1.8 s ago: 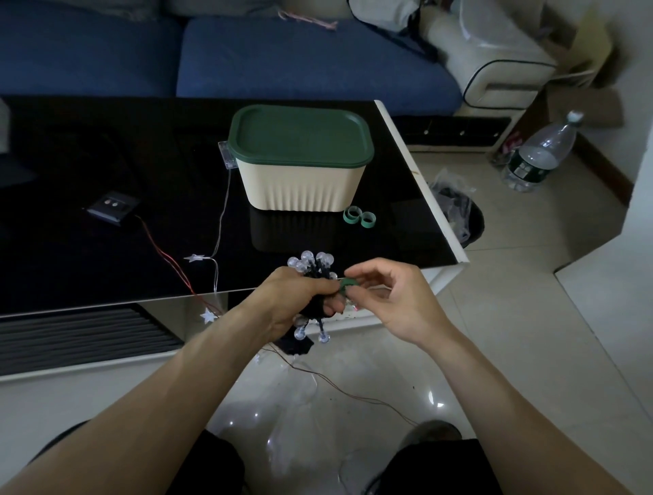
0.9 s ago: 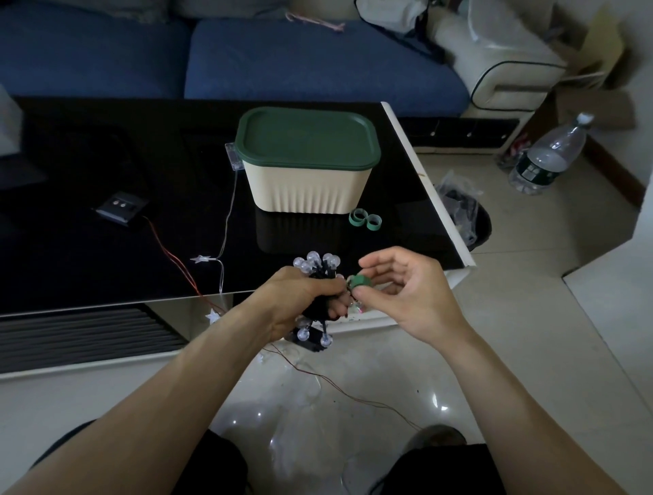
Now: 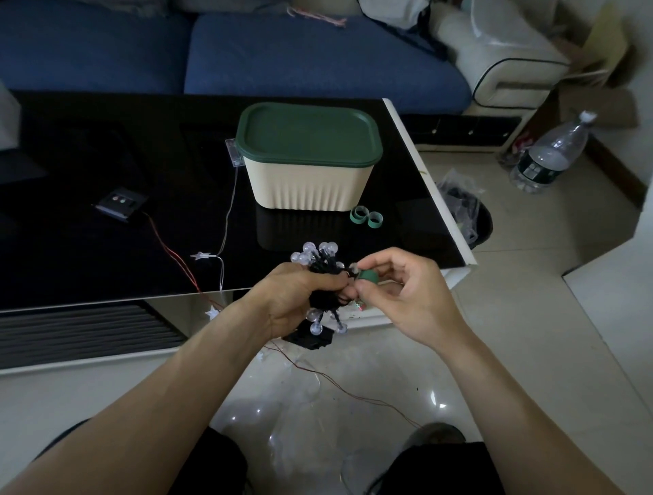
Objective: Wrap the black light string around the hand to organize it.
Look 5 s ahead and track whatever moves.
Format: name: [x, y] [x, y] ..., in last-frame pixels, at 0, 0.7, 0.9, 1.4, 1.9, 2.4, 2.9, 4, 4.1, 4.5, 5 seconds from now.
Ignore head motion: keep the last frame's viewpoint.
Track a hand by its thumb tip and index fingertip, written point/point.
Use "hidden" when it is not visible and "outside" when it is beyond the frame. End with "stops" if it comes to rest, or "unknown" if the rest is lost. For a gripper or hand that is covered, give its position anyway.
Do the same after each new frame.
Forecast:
black string lights with clear globe bulbs: [322, 288] [314, 273] [314, 277] [311, 274] [323, 289] [321, 289] [314, 277] [329, 284] [327, 283] [340, 281] [343, 286]
green hook-and-loop strap: [368, 277] [346, 295] [348, 292] [347, 292] [360, 271] [363, 262] [374, 256] [364, 277] [376, 273] [376, 278] [365, 285]
left hand: [349, 282]/[353, 283] [334, 254]/[338, 256] [336, 260]/[341, 262] [326, 248]/[333, 255] [356, 255]/[354, 284] [342, 271]/[347, 285] [331, 258]/[336, 271] [345, 273]/[355, 291] [344, 271]/[355, 288] [359, 296]/[370, 289] [335, 307]/[356, 286]
right hand: [355, 286]/[357, 268] [335, 301]/[337, 278] [340, 298]/[339, 255] [338, 297]/[330, 276] [350, 280]/[350, 261] [362, 272]/[367, 243] [394, 252]/[386, 233] [358, 275]/[368, 280] [367, 274]/[375, 279] [360, 278]/[366, 283] [371, 284]/[355, 290]

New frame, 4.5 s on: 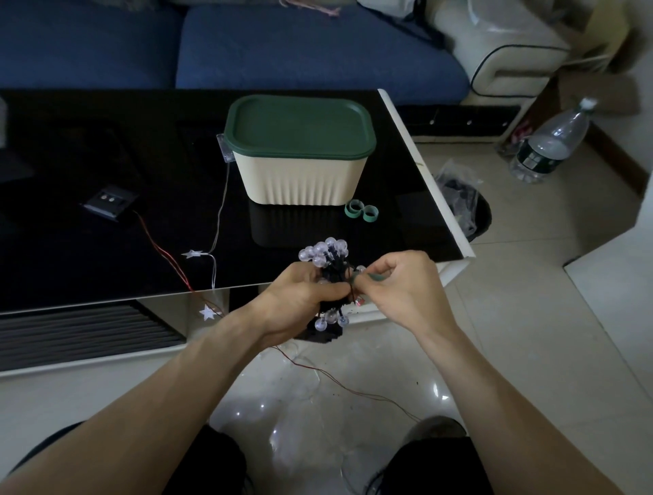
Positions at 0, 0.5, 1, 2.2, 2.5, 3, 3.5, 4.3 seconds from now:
black string lights with clear globe bulbs: [333, 278] [336, 282] [341, 283] [331, 285] [336, 285] [331, 290] stops
green hook-and-loop strap: [369, 274] [358, 281] [365, 285] hidden hidden [327, 295] [325, 288] hidden
left hand: [351, 292]/[363, 285] [328, 304]/[350, 282] [329, 310]/[352, 287] [331, 330]/[347, 308] [342, 296]/[369, 314] [325, 281]/[348, 284] [327, 295]/[332, 303] [321, 285]/[314, 308]
right hand: [353, 274]/[359, 279] [365, 280]/[348, 286] [373, 284]/[349, 276] [336, 320]/[318, 292] [321, 300]/[330, 299] [329, 306]/[345, 305] [324, 300]/[350, 302] [326, 291]/[330, 302]

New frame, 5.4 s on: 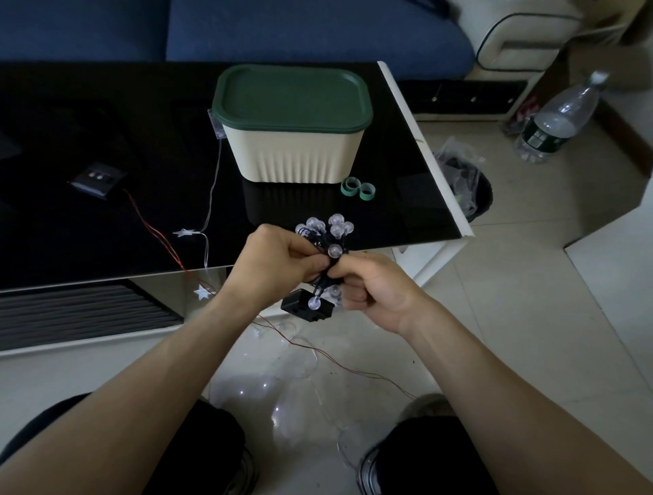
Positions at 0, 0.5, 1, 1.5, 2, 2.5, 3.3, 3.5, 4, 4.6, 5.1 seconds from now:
black string lights with clear globe bulbs: [328, 263] [331, 262] [331, 262] [340, 258] [333, 261] [336, 258] [339, 244] [339, 242] [338, 238] [337, 238] [342, 232]
green hook-and-loop strap: hidden [353, 263] hidden hidden hidden hidden [355, 284] hidden hidden hidden hidden
left hand: [326, 261]/[325, 260] [325, 246]/[321, 267] [332, 236]/[318, 270] [323, 267]/[349, 258] [323, 257]/[334, 244] [331, 274]/[336, 245] [339, 264]/[344, 252] [337, 266]/[339, 255] [341, 265]/[340, 259] [342, 269]/[339, 262] [342, 250]/[345, 266]
right hand: [329, 274]/[356, 268] [315, 275]/[323, 273] [310, 261]/[312, 267] [319, 265]/[339, 270] [325, 276]/[351, 276] [326, 263]/[324, 266] [335, 256]/[346, 265] [333, 258]/[346, 272] [337, 253]/[342, 265] [333, 249]/[337, 263] [330, 242]/[343, 253]

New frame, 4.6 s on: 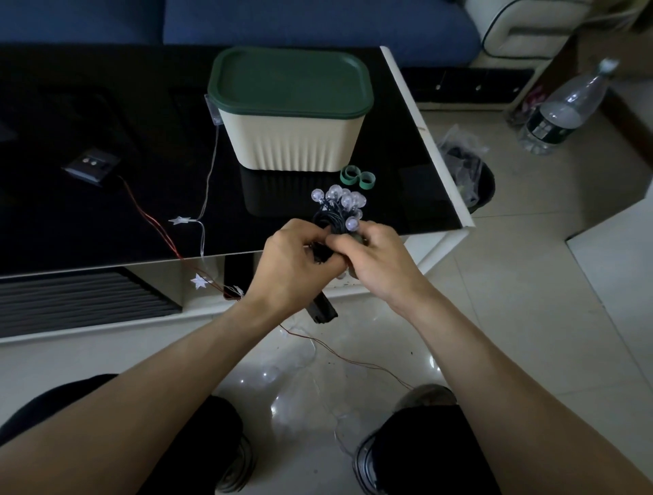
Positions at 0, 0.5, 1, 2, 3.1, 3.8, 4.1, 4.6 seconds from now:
black string lights with clear globe bulbs: [335, 227] [339, 220] [335, 221] [338, 225] [335, 233] [330, 235] [331, 236] [338, 252]
green hook-and-loop strap: hidden hidden [359, 230] [379, 240] hidden [331, 248] [332, 253] hidden
left hand: [339, 258]/[336, 250] [339, 239]/[341, 255] [334, 230]/[341, 242] [335, 234]/[347, 253] [351, 259]/[333, 255] [329, 255]/[328, 268] [330, 254]/[328, 268] [328, 270]/[332, 288]
right hand: [330, 238]/[334, 252] [326, 230]/[340, 241] [359, 240]/[342, 237] [348, 236]/[346, 232] [331, 246]/[338, 261] [341, 254]/[333, 259] [342, 261]/[339, 277] [339, 272]/[331, 295]

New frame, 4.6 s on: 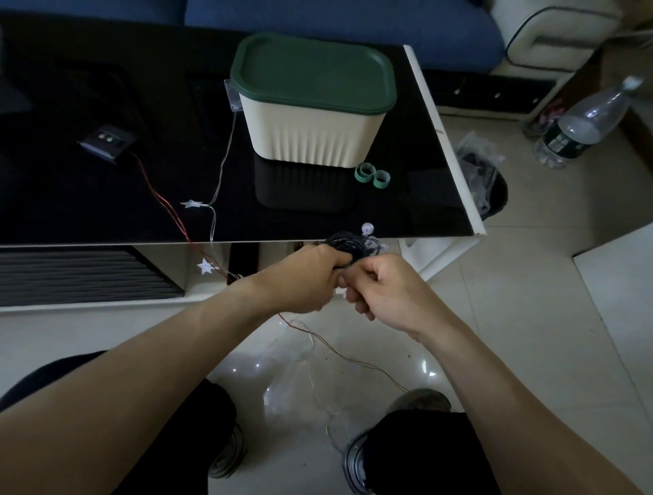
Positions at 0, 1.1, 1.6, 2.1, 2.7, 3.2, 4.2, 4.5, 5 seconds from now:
black string lights with clear globe bulbs: [349, 248] [336, 266] [356, 265] [354, 266] [344, 261] [349, 260] [352, 265] [352, 261] [341, 262]
green hook-and-loop strap: hidden [357, 254] [339, 240] [339, 244] [336, 243] [341, 242] [339, 249] [343, 243] [334, 249]
left hand: [337, 266]/[341, 284] [341, 274]/[333, 288] [347, 242]/[331, 269] [341, 229]/[339, 265] [336, 221]/[329, 238] [343, 217]/[340, 242] [343, 231]/[334, 260] [344, 224]/[337, 253] [335, 221]/[323, 263]
right hand: [349, 269]/[339, 290] [352, 231]/[333, 269] [344, 267]/[345, 235] [349, 255]/[350, 242] [347, 247]/[347, 230] [348, 244]/[349, 228] [344, 257]/[346, 238] [347, 250]/[348, 234] [348, 253]/[336, 226]

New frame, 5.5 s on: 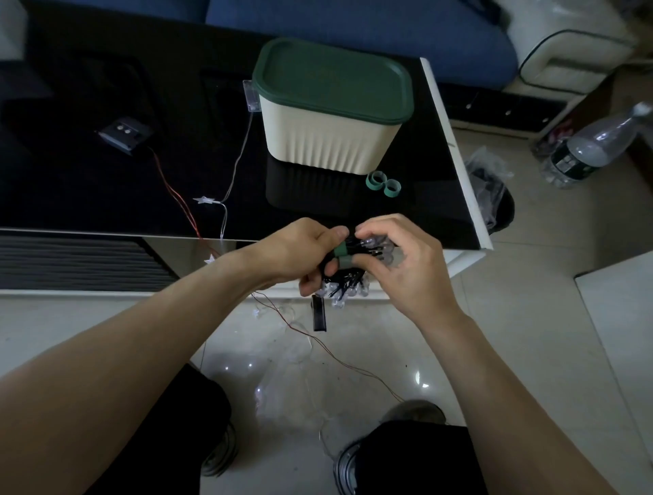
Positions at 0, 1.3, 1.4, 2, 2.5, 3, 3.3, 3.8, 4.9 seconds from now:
black string lights with clear globe bulbs: [352, 267] [353, 271] [351, 269] [354, 268] [357, 265] [363, 261] [359, 258] [363, 263] [381, 254]
green hook-and-loop strap: [343, 254] [347, 239] [344, 235] [346, 246] [341, 252] [355, 246] [360, 238] [348, 258] [387, 239]
left hand: [346, 224]/[332, 266] [344, 237]/[343, 265] [342, 229]/[339, 262] [349, 231]/[353, 259] [344, 238]/[356, 257] [354, 226]/[363, 256] [357, 221]/[368, 255] [357, 234]/[351, 263] [278, 118]/[284, 142]
right hand: [352, 257]/[359, 236] [350, 252]/[353, 248] [347, 246]/[351, 239] [347, 247]/[355, 240] [361, 256]/[360, 257] [379, 248]/[376, 250] [375, 244]/[373, 248] [354, 253]/[368, 230] [370, 251]/[383, 235]

